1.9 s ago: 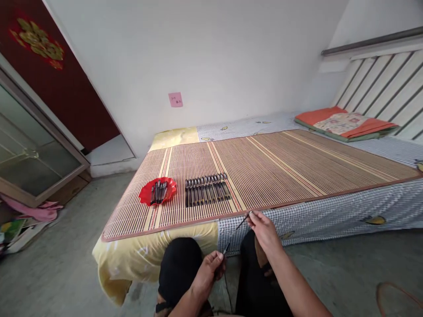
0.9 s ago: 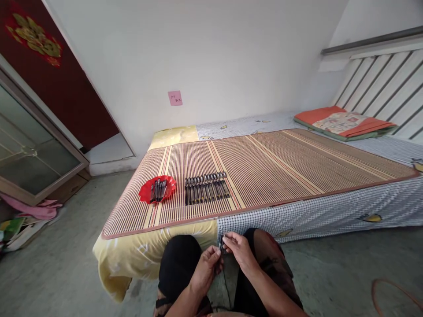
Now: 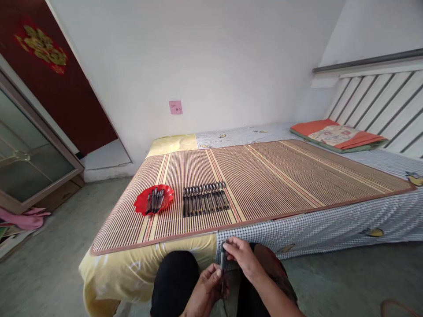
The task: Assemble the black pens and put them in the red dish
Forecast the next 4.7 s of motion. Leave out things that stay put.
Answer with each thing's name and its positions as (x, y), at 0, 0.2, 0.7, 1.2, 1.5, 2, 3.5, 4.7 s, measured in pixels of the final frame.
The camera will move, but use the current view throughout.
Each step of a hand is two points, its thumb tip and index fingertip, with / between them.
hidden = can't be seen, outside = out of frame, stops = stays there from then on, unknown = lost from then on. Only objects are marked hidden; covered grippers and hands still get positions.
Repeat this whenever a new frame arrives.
black pen: (223, 262) (233, 235) (233, 200) stops
right hand: (221, 243)/(224, 245) (231, 216)/(233, 219) (226, 185)/(230, 187) unknown

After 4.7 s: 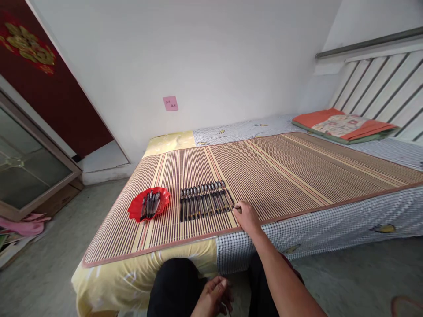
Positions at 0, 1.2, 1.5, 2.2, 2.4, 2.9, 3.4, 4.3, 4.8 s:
right hand: (235, 208)/(235, 210) (235, 207)/(236, 212) (234, 208)/(235, 209) (234, 207)/(235, 210) (242, 206)/(239, 206) (240, 209)/(236, 206) (237, 207)/(234, 202) stops

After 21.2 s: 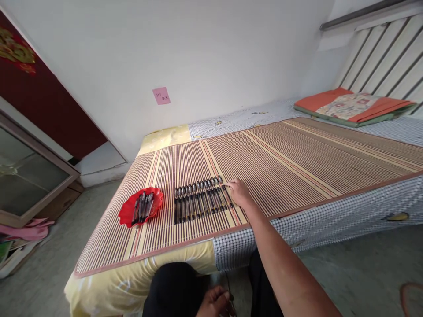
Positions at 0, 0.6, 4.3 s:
left hand: (231, 290)/(228, 301) (230, 291)/(227, 302) (141, 202)/(138, 201)

